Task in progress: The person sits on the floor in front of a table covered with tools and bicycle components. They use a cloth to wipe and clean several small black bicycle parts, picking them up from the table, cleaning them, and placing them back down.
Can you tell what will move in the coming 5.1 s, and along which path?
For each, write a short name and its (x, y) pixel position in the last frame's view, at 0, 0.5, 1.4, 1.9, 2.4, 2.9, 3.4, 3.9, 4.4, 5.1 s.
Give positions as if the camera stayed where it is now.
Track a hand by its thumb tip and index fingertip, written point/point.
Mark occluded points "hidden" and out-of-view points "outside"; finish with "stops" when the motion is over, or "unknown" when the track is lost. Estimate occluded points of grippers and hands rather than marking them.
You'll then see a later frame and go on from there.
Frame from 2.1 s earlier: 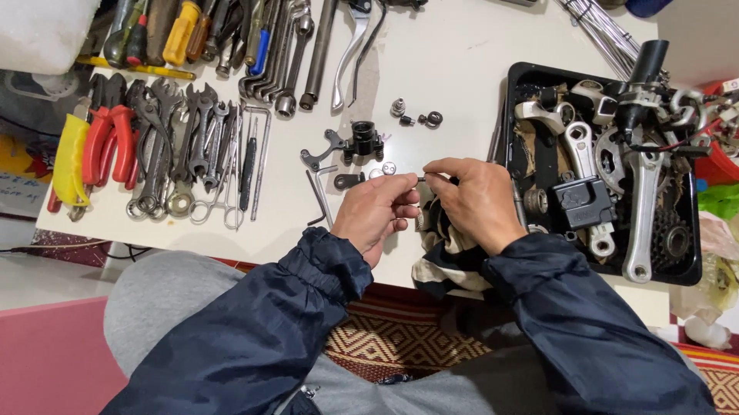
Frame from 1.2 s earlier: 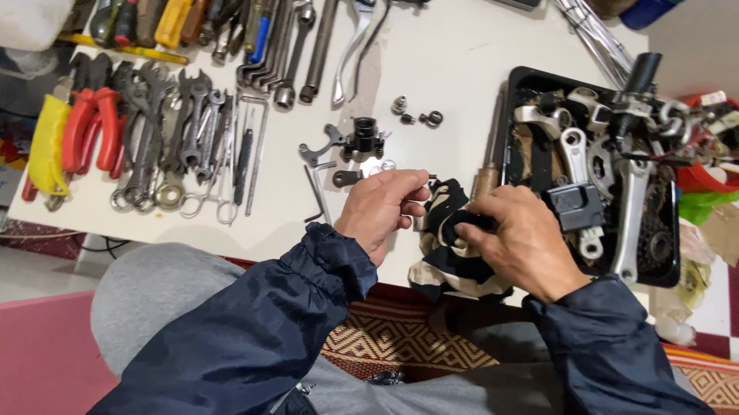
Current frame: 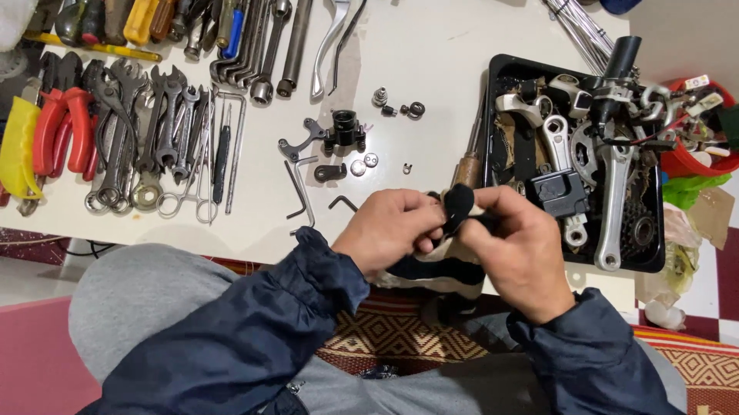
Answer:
black and beige striped cloth: (445, 248) (451, 240) (455, 261) (453, 270) (455, 264) (448, 271) (464, 231) (460, 234) (454, 239) (452, 241)
small black bolt: hidden hidden hidden (459, 214) (461, 215) (463, 217) (448, 198) (452, 199) hidden hidden
left hand: (444, 216)/(441, 227) (434, 201)/(441, 204) (449, 221)/(448, 220) (451, 218)/(457, 206) (448, 221)/(452, 214) (460, 231)/(462, 205) (438, 211)/(451, 201) (445, 217)/(452, 202) (446, 215)/(452, 212) (443, 212)/(449, 227)
right hand: (462, 225)/(458, 206) (483, 212)/(480, 195) (471, 225)/(459, 223) (475, 226)/(466, 220) (470, 227)/(461, 223) (484, 228)/(473, 221) (499, 211)/(493, 191) (487, 216)/(481, 193) (466, 224)/(460, 202) (467, 227)/(457, 208)

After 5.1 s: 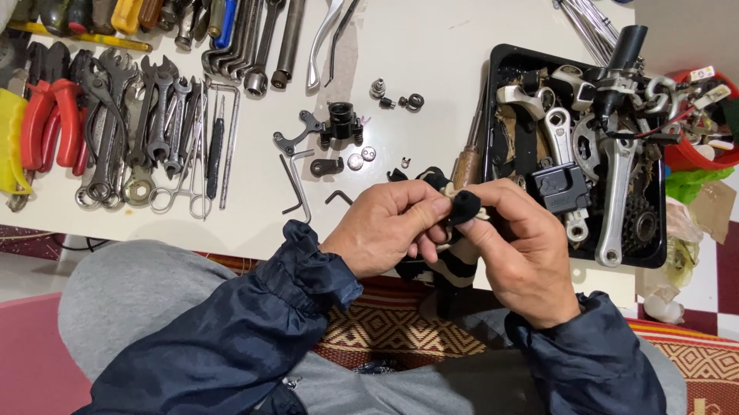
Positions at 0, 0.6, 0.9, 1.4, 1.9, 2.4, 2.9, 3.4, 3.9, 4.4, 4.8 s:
right hand: (466, 222)/(457, 203) (468, 217)/(465, 207) (491, 198)/(512, 174) (475, 199)/(473, 187) (483, 196)/(477, 189) (475, 207)/(466, 196) (473, 220)/(467, 197) (473, 217)/(462, 206) (476, 220)/(467, 208) (503, 197)/(503, 180) (477, 211)/(472, 197)

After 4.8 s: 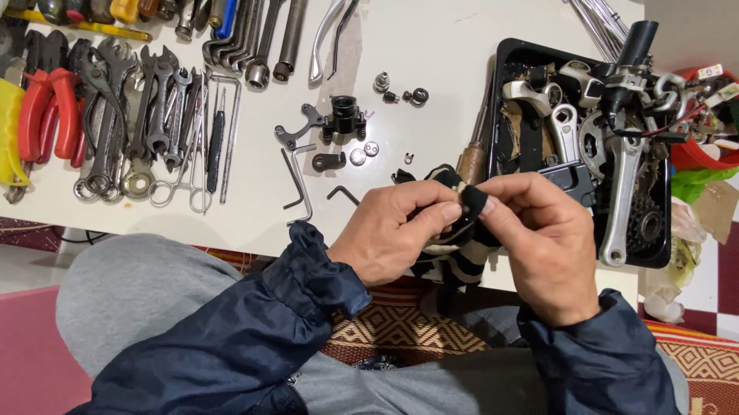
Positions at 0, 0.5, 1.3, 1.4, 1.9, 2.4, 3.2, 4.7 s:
black and beige striped cloth: (456, 234) (453, 229) (488, 222) (486, 222) (483, 223) (490, 223) (501, 218) (451, 226)
small black bolt: (455, 206) (450, 209) (396, 165) (397, 164) (398, 169) stops
left hand: (453, 214)/(459, 219) (441, 217)/(438, 225) (385, 168)/(379, 175) (384, 166)/(378, 175) (388, 174)/(377, 177) (390, 179)/(382, 174) (406, 157)/(398, 157) (436, 222)/(450, 200)
right hand: (485, 209)/(480, 194) (485, 203)/(481, 195) (559, 194)/(564, 179) (556, 196)/(561, 181) (550, 198)/(551, 185) (563, 193)/(566, 180) (582, 190)/(591, 175) (467, 224)/(461, 207)

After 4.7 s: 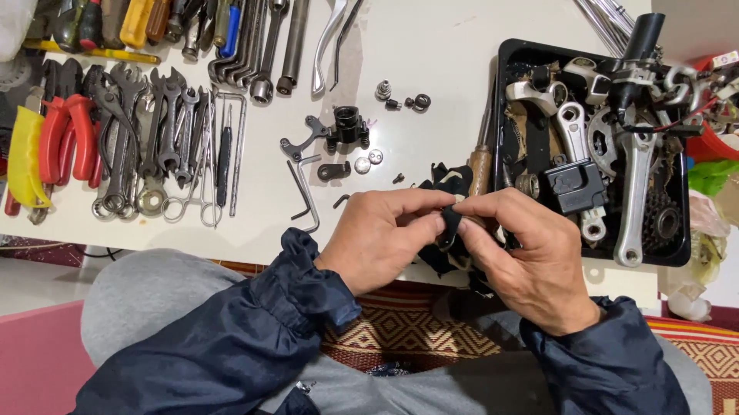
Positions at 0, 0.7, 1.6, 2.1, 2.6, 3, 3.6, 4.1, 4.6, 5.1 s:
left hand: (436, 227)/(450, 203) (439, 222)/(448, 204) (439, 214)/(449, 204) (441, 219)/(450, 205) (444, 217)/(453, 205) (445, 219)/(454, 208) (434, 201)/(446, 195) (440, 209)/(450, 210) (436, 211)/(447, 211) (436, 213)/(447, 214)
right hand: (467, 227)/(460, 211) (467, 221)/(462, 208) (468, 219)/(465, 202) (473, 216)/(470, 204) (465, 223)/(462, 211) (469, 218)/(467, 207) (472, 217)/(470, 205) (472, 217)/(469, 204) (471, 211)/(470, 200) (474, 210)/(472, 199)

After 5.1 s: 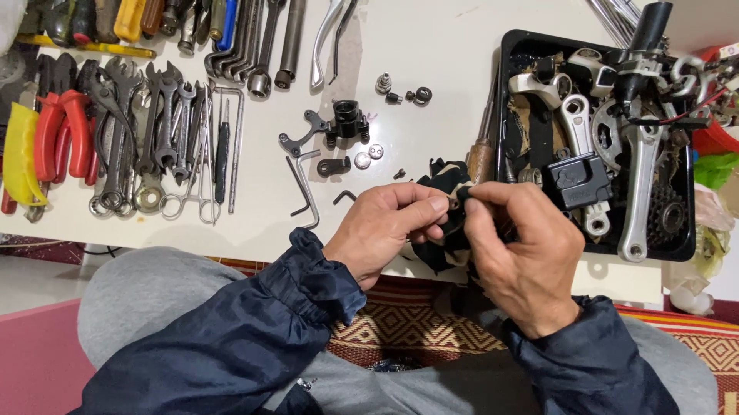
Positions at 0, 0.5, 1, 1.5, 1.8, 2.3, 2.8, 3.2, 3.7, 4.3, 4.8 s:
right hand: (476, 205)/(475, 194) (474, 209)/(473, 199) (471, 211)/(469, 198) (462, 216)/(459, 201) (464, 215)/(462, 202) (468, 220)/(466, 202) (485, 209)/(484, 197) (472, 213)/(472, 199) (470, 212)/(469, 202) (476, 211)/(476, 199) (481, 209)/(480, 197)

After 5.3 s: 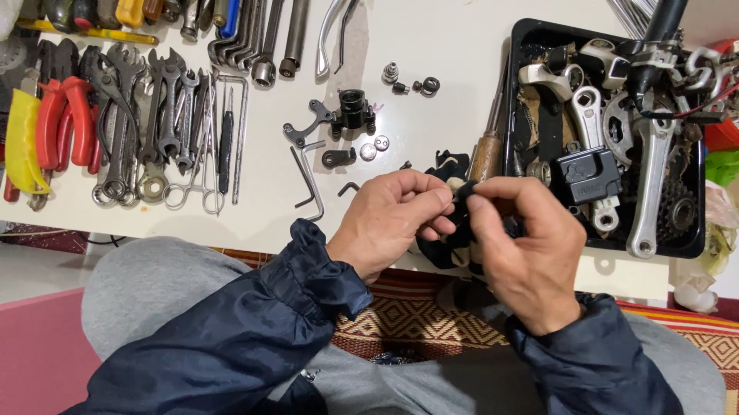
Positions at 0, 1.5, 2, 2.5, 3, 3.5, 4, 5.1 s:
black and beige striped cloth: (457, 224) (539, 198) (463, 210) (444, 243) stops
left hand: (443, 200)/(450, 201) (382, 178)/(381, 184) (382, 178)/(380, 182) (378, 175)/(381, 184) (384, 185)/(387, 186) (384, 174)/(391, 167) (389, 173)/(398, 157) (398, 172)/(402, 156)
right hand: (479, 204)/(479, 191) (660, 174)/(676, 158) (502, 187)/(496, 175) (421, 163)/(414, 160) (414, 169)/(410, 164) (411, 181)/(416, 179) (408, 180)/(415, 184) (417, 183)/(415, 186)

